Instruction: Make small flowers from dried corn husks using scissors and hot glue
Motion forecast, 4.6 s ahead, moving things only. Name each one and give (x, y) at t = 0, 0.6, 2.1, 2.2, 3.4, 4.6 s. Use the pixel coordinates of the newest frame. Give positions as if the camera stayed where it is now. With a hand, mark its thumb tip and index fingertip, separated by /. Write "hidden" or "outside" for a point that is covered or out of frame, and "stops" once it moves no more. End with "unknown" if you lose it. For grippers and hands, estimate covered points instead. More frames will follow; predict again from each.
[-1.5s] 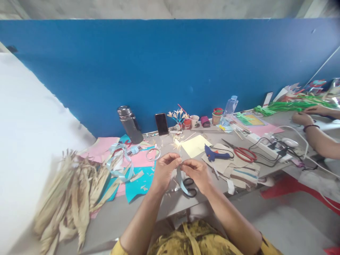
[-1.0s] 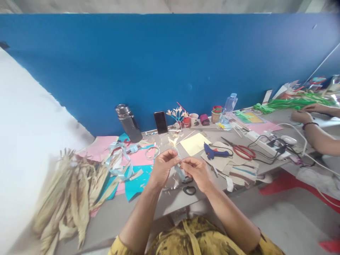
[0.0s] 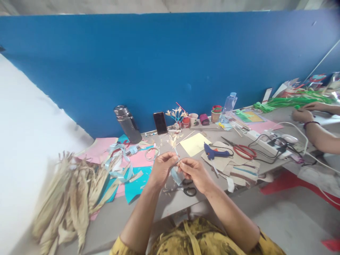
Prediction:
corn husk flower on a thin stem: (176, 151) (175, 151) (181, 152) (182, 153) (192, 153) (183, 142)
light blue ribbon strip: (175, 175) (174, 176) (179, 164) (180, 164) (188, 168) (184, 159)
blue hot glue gun: (213, 152) (213, 152) (213, 152) (213, 152) (213, 152) (215, 145)
left hand: (179, 157)/(177, 159) (178, 157)/(175, 159) (182, 160)/(181, 164) (183, 161)/(182, 165) (190, 162)/(189, 163) (184, 149)/(182, 153)
right hand: (180, 164)/(177, 167) (179, 166)/(179, 170) (182, 156)/(183, 157) (182, 156)/(183, 158) (190, 153)/(192, 156) (220, 152)/(214, 144)

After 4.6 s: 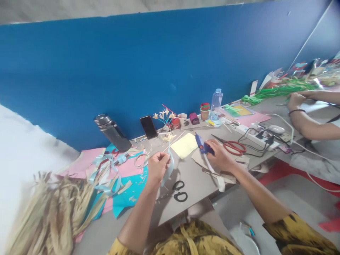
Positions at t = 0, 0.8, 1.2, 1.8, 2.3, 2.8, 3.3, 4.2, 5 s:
corn husk flower on a thin stem: (169, 147) (181, 145) (180, 144) (178, 145) (177, 145) (177, 145) (177, 145) (166, 142) (169, 152)
light blue ribbon strip: (171, 165) (183, 156) (187, 168) (195, 166) (193, 170) (194, 167) (189, 162) (179, 159) (179, 186)
blue hot glue gun: (203, 146) (199, 156) (199, 158) (198, 158) (196, 158) (197, 158) (198, 155) (199, 151) (200, 158)
left hand: (170, 154)/(169, 158) (179, 154)/(179, 156) (181, 154)/(179, 156) (181, 153)/(176, 156) (181, 153)/(176, 155) (181, 153)/(176, 157) (181, 154)/(176, 156) (170, 156)/(166, 159) (169, 167)/(168, 170)
right hand: (208, 151)/(202, 144) (201, 162)/(199, 161) (201, 164)/(201, 164) (200, 164)/(201, 165) (199, 164)/(200, 165) (201, 164)/(201, 166) (201, 162)/(201, 163) (208, 155)/(201, 150) (169, 155)/(168, 155)

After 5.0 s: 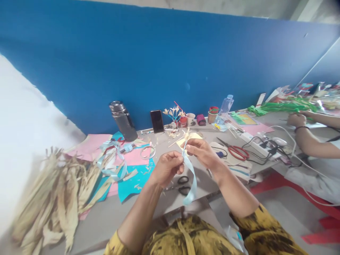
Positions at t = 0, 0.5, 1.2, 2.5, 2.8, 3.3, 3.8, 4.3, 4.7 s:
corn husk flower on a thin stem: (185, 145) (190, 148) (192, 148) (196, 151) (195, 149) (194, 147) (209, 136) (197, 141) (199, 141)
light blue ribbon strip: (193, 177) (200, 177) (202, 177) (193, 193) (201, 182) (187, 164) (191, 143) (192, 170) (173, 172)
left hand: (185, 158)/(182, 162) (190, 159)/(185, 163) (190, 161)/(187, 163) (188, 166)/(189, 169) (191, 163)/(186, 166) (192, 172)/(192, 162) (157, 156)/(158, 160) (187, 159)/(188, 166) (177, 157)/(174, 155)
right hand: (185, 148)/(182, 148) (189, 149)/(186, 151) (191, 150)/(192, 153) (197, 154)/(196, 157) (196, 153)/(189, 152) (193, 146)/(196, 151) (206, 134)/(208, 139) (194, 139)/(196, 143) (194, 141)/(196, 145)

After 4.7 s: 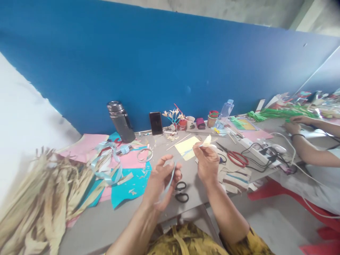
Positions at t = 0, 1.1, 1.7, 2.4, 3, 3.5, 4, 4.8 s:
corn husk flower on a thin stem: (199, 147) (188, 155) (188, 156) (189, 157) stops
light blue ribbon strip: (171, 178) (187, 195) (186, 189) (181, 183) (191, 182) (191, 199) (195, 182) (197, 190)
left hand: (175, 162)/(172, 160) (186, 172)/(181, 172) (181, 163)/(187, 171) (185, 168)/(185, 175) (185, 168)/(182, 164) (184, 175)/(180, 167) (183, 170)/(185, 177) (188, 174)/(183, 177)
right hand: (194, 147)/(195, 150) (185, 157)/(188, 160) (187, 157)/(188, 161) (188, 158)/(188, 163) (188, 159)/(189, 163) (189, 160)/(190, 162) (188, 160)/(189, 163) (190, 163)/(186, 162)

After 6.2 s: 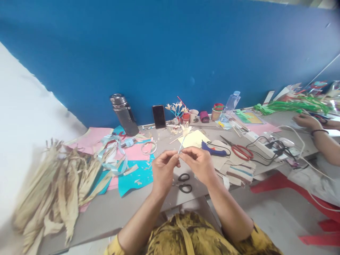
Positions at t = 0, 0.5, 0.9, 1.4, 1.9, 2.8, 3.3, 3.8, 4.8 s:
corn husk flower on a thin stem: (182, 142) (178, 142) (180, 142) (184, 140) (193, 139) (184, 134) (175, 133) (169, 137) (175, 138)
light blue ribbon strip: (178, 159) (179, 153) (178, 154) (183, 152) (196, 171) (190, 163) (175, 144) (171, 150) (175, 152)
left hand: (179, 154)/(177, 154) (179, 156)/(174, 154) (179, 155)/(171, 154) (185, 156)/(180, 153) (176, 159)/(178, 159) (107, 173)/(107, 177) (174, 159)/(176, 162) (174, 158)/(172, 161) (177, 159)/(176, 164)
right hand: (180, 155)/(181, 155) (183, 153)/(183, 158) (181, 154)/(181, 156) (184, 152)/(184, 154) (190, 149)/(192, 153) (181, 145)/(185, 149) (173, 144)/(177, 148) (170, 144)/(171, 149) (174, 149)/(174, 155)

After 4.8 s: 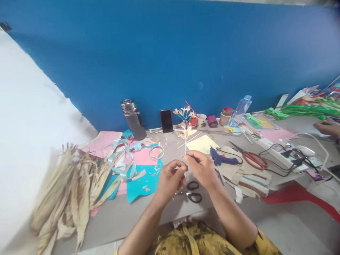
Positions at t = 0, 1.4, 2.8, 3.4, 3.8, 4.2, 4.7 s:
corn husk flower on a thin stem: (185, 145) (188, 145) (193, 151) (186, 147) (185, 147) (182, 148) (182, 150)
left hand: (188, 167)/(186, 171) (188, 168)/(189, 172) (178, 167)/(182, 172) (188, 174)/(187, 177) (186, 171)/(183, 175) (189, 175)/(186, 176) (183, 173)/(182, 177)
right hand: (185, 157)/(185, 163) (187, 158)/(186, 164) (188, 161)/(188, 165) (185, 163)/(186, 169) stops

